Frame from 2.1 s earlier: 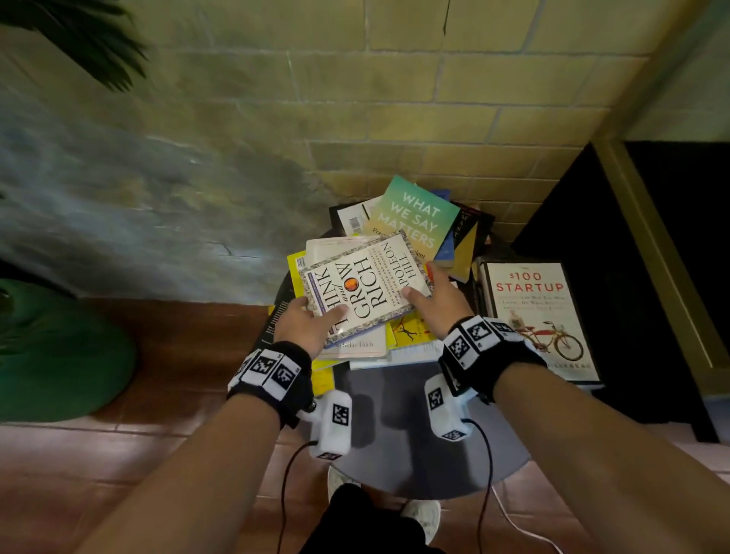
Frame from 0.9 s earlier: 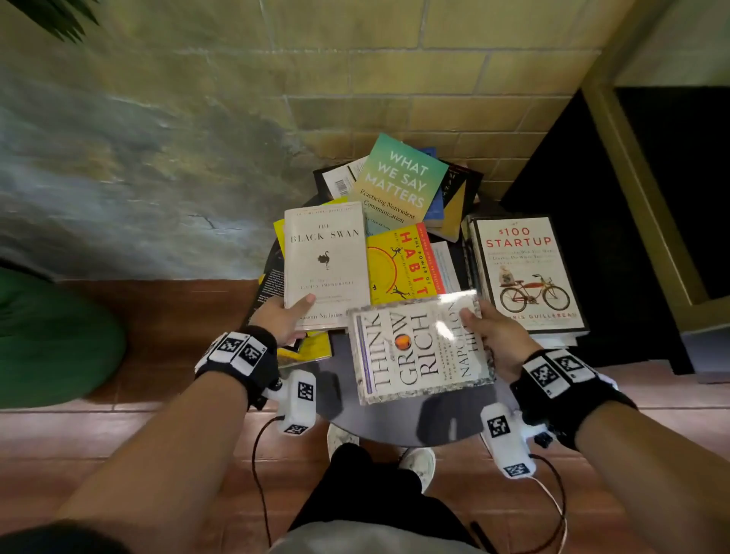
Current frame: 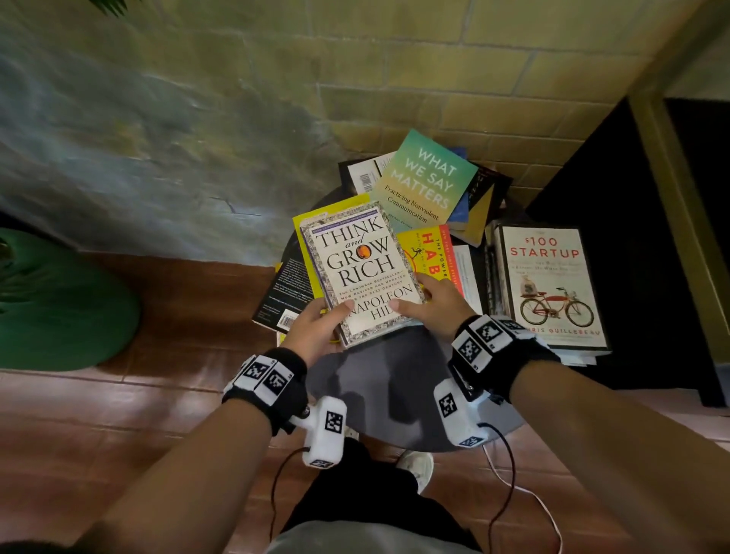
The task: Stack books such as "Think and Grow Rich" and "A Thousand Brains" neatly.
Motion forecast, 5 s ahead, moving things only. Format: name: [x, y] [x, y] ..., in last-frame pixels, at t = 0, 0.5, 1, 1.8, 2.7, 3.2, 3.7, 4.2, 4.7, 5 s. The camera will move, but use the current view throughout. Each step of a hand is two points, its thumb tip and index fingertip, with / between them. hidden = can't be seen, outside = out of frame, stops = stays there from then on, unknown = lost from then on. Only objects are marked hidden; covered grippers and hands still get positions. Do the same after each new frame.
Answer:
Think and Grow Rich book: [364, 272] [412, 304] [461, 382] [427, 389] stops
white The Black Swan book: [358, 274] [408, 291] [443, 377] [422, 393] [420, 388] [420, 388] hidden hidden hidden hidden
yellow A Thousand Brains book: [333, 248] [333, 248] [333, 248] [333, 248] [356, 248] [450, 286] [495, 291] [589, 281] [599, 276] [601, 274]
left hand: [351, 304]/[348, 302] [386, 347]/[378, 322] [409, 382]/[391, 383] [377, 362]/[344, 388] [355, 295]/[351, 279] [342, 291]/[359, 271] [431, 288]/[420, 260] [539, 316]/[517, 294] [531, 316]/[510, 279] [534, 313]/[491, 293]
right hand: [383, 300]/[399, 284] [415, 311]/[426, 289] [462, 385]/[455, 342] [425, 340]/[443, 333] [396, 272]/[409, 270] [492, 207]/[450, 232] [490, 300]/[510, 252] [584, 289]/[588, 272] [569, 299]/[583, 257] [540, 301]/[562, 264]

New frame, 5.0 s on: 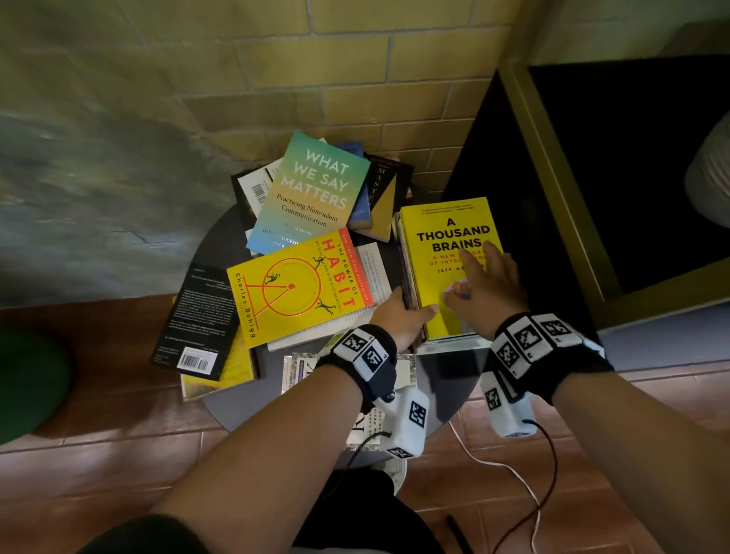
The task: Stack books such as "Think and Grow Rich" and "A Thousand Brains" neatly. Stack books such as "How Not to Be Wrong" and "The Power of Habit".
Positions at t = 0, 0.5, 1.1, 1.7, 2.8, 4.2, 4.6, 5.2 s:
yellow A Thousand Brains book: [454, 266] [451, 267] [446, 265] [430, 269] [445, 268] [452, 262] stops
yellow and red The Power of Habit book: [301, 287] [301, 287] [301, 287] [301, 287] [301, 287] [297, 288] [307, 292] [316, 275]
left hand: [438, 305]/[402, 289] [439, 299]/[422, 299] [432, 298]/[407, 294] [425, 302]/[400, 292] [425, 309]/[405, 285] [254, 290]/[227, 259] [255, 297]/[234, 259] [273, 294]/[263, 272]
right hand: [444, 291]/[463, 248] [438, 298]/[477, 242] [432, 297]/[479, 235] [423, 299]/[470, 238] [434, 299]/[487, 243] [319, 300]/[342, 271] [324, 297]/[347, 284] [326, 252]/[334, 230]

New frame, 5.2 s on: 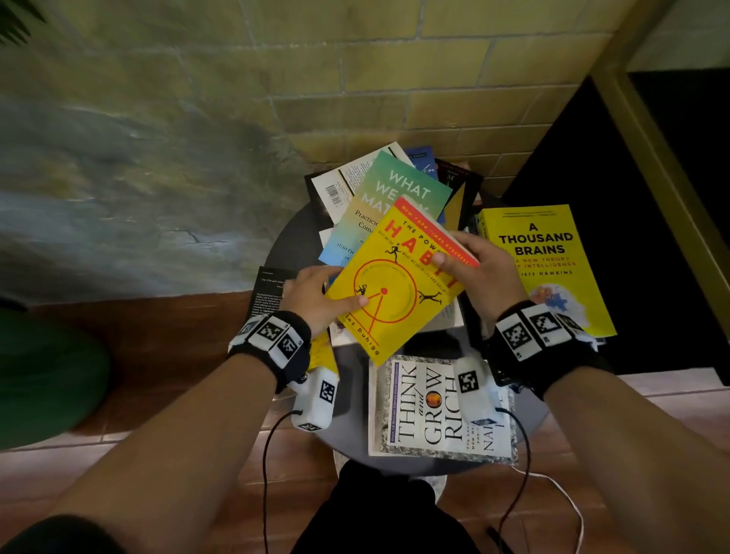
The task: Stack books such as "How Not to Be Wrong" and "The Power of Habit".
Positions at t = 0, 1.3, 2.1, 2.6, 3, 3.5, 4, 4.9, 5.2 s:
yellow and red The Power of Habit book: [397, 278] [293, 292] [292, 293] [293, 293] [293, 293] [293, 293] [292, 293] [300, 294] [300, 294]
green-blue What We Say Matters book: [384, 215] [384, 215] [404, 217] [396, 172] stops
white How Not to Be Wrong book: [401, 297] [401, 297] [401, 297] [401, 297] [391, 297] [396, 302] [402, 303] [406, 230] [386, 199]
left hand: [374, 296]/[347, 273] [283, 305]/[267, 316] [284, 305]/[271, 317] [282, 307]/[267, 314] [283, 306]/[266, 314] [283, 306]/[266, 317] [284, 306]/[267, 313] [292, 306]/[258, 295] [284, 249]/[292, 268]
right hand: [434, 254]/[437, 233] [408, 311]/[459, 253] [435, 209]/[441, 212] [403, 225]/[413, 211] [394, 309]/[400, 250] [393, 318]/[419, 272] [389, 305]/[416, 279] [417, 241]/[426, 212] [408, 228]/[435, 201]

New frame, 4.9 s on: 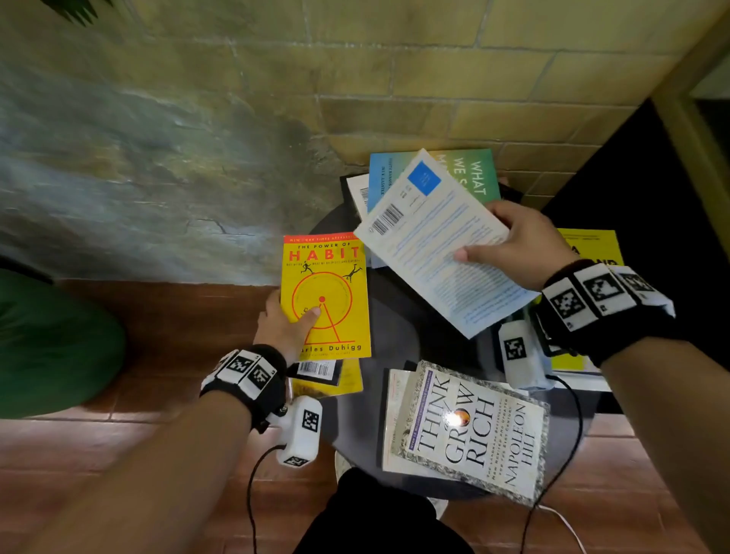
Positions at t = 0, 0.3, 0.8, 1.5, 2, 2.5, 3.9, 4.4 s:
white How Not to Be Wrong book: [447, 242] [437, 208] [422, 254] [532, 268] [614, 290] [596, 291] [605, 302] [605, 302]
left hand: [318, 308]/[284, 292] [319, 250]/[324, 269] [395, 259]/[400, 249] [473, 291]/[465, 258] [564, 312]/[550, 287] [566, 328]/[532, 290] [353, 307]/[349, 294] [312, 341]/[293, 327]
right hand: [457, 254]/[468, 226] [453, 241]/[486, 215] [476, 259]/[495, 189] [562, 273]/[563, 244] [643, 296]/[650, 263] [621, 300]/[637, 262] [468, 293]/[457, 277] [354, 322]/[376, 288]

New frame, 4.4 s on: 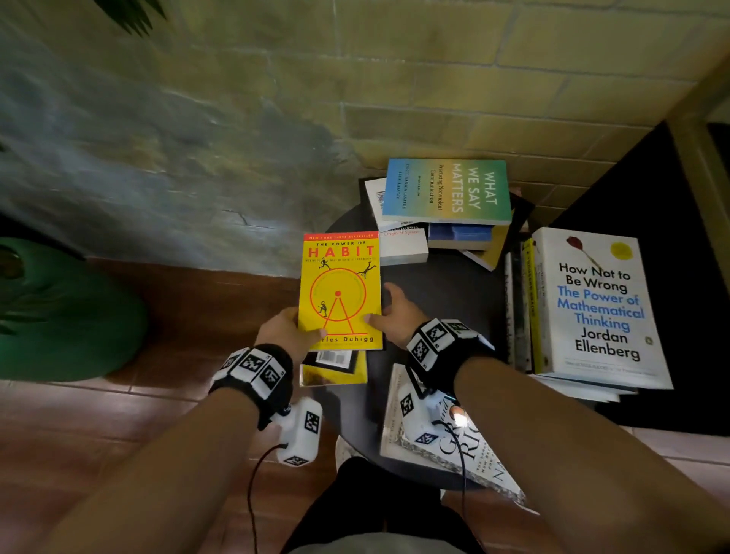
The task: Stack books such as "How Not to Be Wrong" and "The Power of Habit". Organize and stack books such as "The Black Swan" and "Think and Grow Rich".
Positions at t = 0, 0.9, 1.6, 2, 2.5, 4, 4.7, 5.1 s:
Think and Grow Rich book: [462, 434] [462, 434] [462, 434] [462, 434] [462, 434] [463, 388] [363, 313] [362, 313]
yellow and red The Power of Habit book: [340, 290] [423, 262] [607, 302] [603, 300] [603, 299] [618, 305] stops
left hand: [323, 331]/[306, 318] [401, 272]/[397, 272] [559, 329]/[567, 298] [563, 322]/[558, 294] [561, 317]/[546, 280] [402, 383]/[403, 403] [351, 326]/[331, 319] [354, 341]/[316, 312]
right hand: [363, 317]/[386, 286] [456, 289]/[453, 269] [641, 315]/[648, 290] [637, 315]/[661, 283] [639, 320]/[655, 284] [454, 381]/[468, 342] [453, 431]/[454, 366] [451, 435]/[456, 374]

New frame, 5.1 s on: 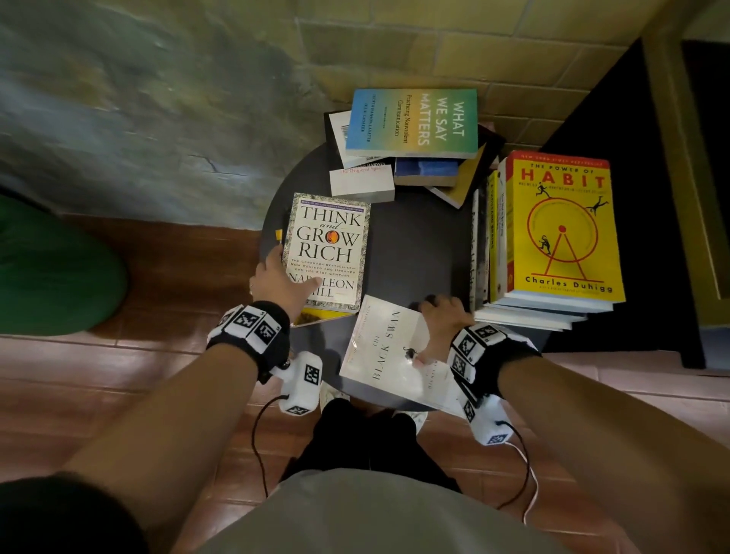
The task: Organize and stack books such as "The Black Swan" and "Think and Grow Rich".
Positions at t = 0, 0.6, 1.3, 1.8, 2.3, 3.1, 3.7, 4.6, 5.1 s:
Think and Grow Rich book: [326, 251] [310, 240] stops
white The Black Swan book: [408, 355] [407, 309] [475, 171] [573, 196] [568, 222] [568, 220] [572, 221] [558, 219] [558, 217]
left hand: [317, 277]/[279, 250] [322, 249]/[311, 248] [476, 201]/[444, 168] [537, 212]/[533, 202] [555, 262]/[525, 236] [550, 228]/[518, 249] [482, 272]/[474, 277] [495, 239]/[499, 257] [490, 237]/[488, 254]
right hand: [411, 362]/[420, 309] [423, 319]/[435, 293] [496, 169]/[516, 143] [625, 180]/[624, 163] [604, 218]/[619, 196] [588, 218]/[581, 221] [610, 295]/[600, 290] [532, 309]/[550, 309] [528, 311]/[554, 311]

